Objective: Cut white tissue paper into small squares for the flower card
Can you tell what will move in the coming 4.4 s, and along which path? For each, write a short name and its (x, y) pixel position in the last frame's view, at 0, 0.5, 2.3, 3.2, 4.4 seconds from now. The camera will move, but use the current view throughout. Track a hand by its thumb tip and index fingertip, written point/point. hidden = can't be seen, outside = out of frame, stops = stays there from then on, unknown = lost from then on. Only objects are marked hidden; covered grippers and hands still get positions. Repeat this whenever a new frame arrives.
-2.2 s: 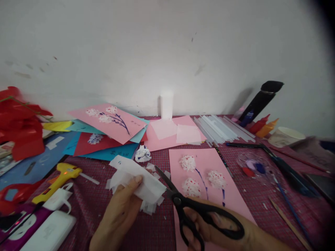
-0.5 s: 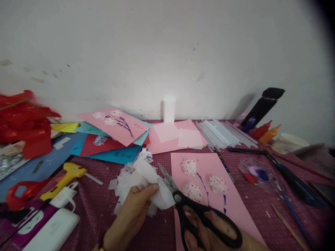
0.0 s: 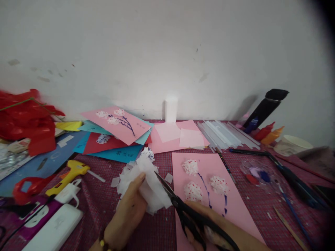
black-handled scissors: (183, 208) (184, 204) (185, 204) (185, 202) (187, 200)
white tissue paper sheet: (148, 185) (151, 184) (156, 189) (159, 188) (165, 196)
left hand: (145, 172)/(148, 167) (147, 171)/(147, 164) (154, 178)/(153, 170) (160, 179)/(160, 178) (169, 190)/(168, 189)
right hand: (205, 232)/(179, 214) (207, 220)/(178, 217) (203, 217)/(183, 212) (204, 210)/(186, 223) (209, 214)/(188, 211)

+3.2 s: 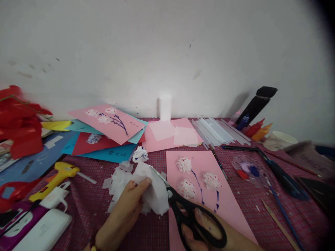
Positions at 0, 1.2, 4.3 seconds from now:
black-handled scissors: (177, 201) (180, 198) (176, 215)
white tissue paper sheet: (151, 188) (157, 195) (154, 197)
left hand: (153, 178)/(153, 177) (162, 189)/(161, 188) unknown
right hand: (196, 208)/(178, 222) (201, 211)/(181, 209) (185, 244)/(170, 222)

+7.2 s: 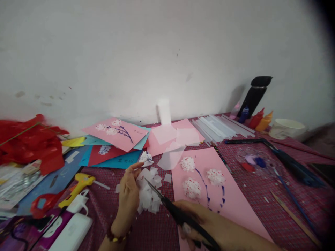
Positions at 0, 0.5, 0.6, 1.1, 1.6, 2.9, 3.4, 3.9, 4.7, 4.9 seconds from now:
black-handled scissors: (175, 211) (175, 210) (175, 209) (177, 200) (176, 207) (176, 204) (176, 209) (178, 205) (177, 205) (178, 201)
narrow white tissue strip: hidden hidden hidden (148, 183) (139, 180) (137, 180) (149, 179) (150, 183) (147, 186) (149, 181)
left hand: (131, 169)/(142, 165) (138, 169)/(147, 166) (138, 170)/(148, 167) (150, 173)/(154, 173) (144, 176)/(142, 183) (140, 177)/(136, 184) (152, 181)/(147, 188) (151, 187)/(151, 186) (151, 182)/(150, 189) (149, 188)/(145, 195)
right hand: (177, 236)/(169, 219) (179, 234)/(169, 219) (178, 228)/(170, 218) (181, 213)/(178, 215) (185, 225)/(178, 226) (184, 217)/(182, 222) (177, 230)/(172, 216) (179, 224)/(173, 211) (179, 224)/(174, 212) (179, 216)/(176, 209)

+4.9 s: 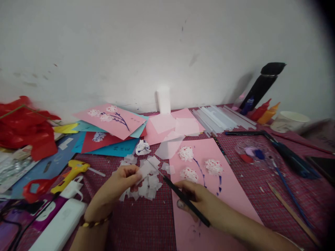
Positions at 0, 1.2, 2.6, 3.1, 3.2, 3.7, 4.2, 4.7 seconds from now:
black-handled scissors: (175, 190) (176, 188) (190, 168) (196, 161) (199, 158) (202, 164) (198, 159) (207, 156)
narrow white tissue strip: (146, 169) (146, 163) hidden hidden hidden hidden hidden hidden
left hand: (145, 176)/(141, 183) (141, 167)/(143, 159) (136, 159)/(136, 157) (148, 165)/(151, 165) (159, 169)/(162, 168) (172, 163)/(168, 163) (126, 171)/(126, 170) (141, 160)/(142, 158)
right hand: (175, 204)/(173, 196) (192, 192)/(179, 206) (206, 174)/(185, 177) (210, 167)/(191, 167) (212, 165)/(194, 165) (215, 172)/(194, 169) (207, 167)/(194, 166) (214, 165)/(202, 163)

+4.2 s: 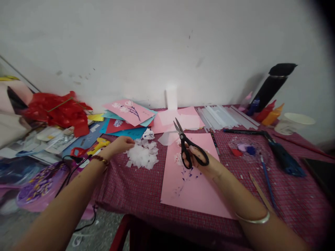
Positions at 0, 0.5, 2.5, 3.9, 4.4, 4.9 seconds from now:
black-handled scissors: (185, 142) (191, 138) (192, 137) (213, 199) (221, 216) (198, 201)
white tissue paper sheet: (167, 138) (167, 138) (166, 129) (147, 198) (148, 197) (151, 199)
left hand: (134, 146)/(135, 147) (146, 140)/(146, 140) (170, 126)/(168, 125) (145, 243)/(152, 227) (165, 221)/(172, 214) (169, 221)/(170, 216)
right hand: (190, 146)/(182, 147) (192, 143)/(188, 145) (193, 142)/(190, 145) (226, 219)/(211, 191) (230, 237)/(214, 214) (204, 211)/(200, 211)

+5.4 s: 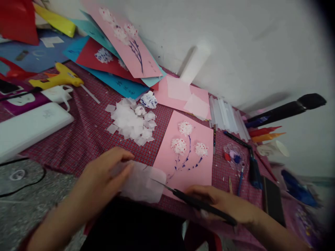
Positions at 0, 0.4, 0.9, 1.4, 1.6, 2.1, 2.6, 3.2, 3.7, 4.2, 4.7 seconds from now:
black-handled scissors: (187, 199) (185, 202) (184, 197) (184, 193) (184, 194) (172, 191) (171, 193) (159, 188) (161, 187) (152, 188) (151, 186)
white tissue paper sheet: (137, 181) (136, 181) (132, 179) (132, 178) (133, 178) (129, 180) (129, 180) (128, 180) (128, 179) (125, 182) (129, 186)
left hand: (133, 164)/(137, 161) (129, 196)/(133, 190) (147, 206)/(156, 206) (147, 209)/(155, 204) (145, 209)/(155, 205) (146, 209)/(156, 204) (146, 210)/(154, 205) (148, 209)/(155, 206) (148, 210)/(156, 207) (144, 220)/(151, 216) (109, 200)/(118, 183)
right hand: (201, 222)/(184, 205) (196, 224)/(181, 206) (195, 222)/(179, 201) (194, 214)/(178, 197) (195, 219)/(179, 198) (180, 213)/(165, 192) (177, 214)/(169, 200) (164, 212)/(153, 190) (167, 212)/(156, 192) (154, 211)/(150, 193) (150, 210)/(148, 190)

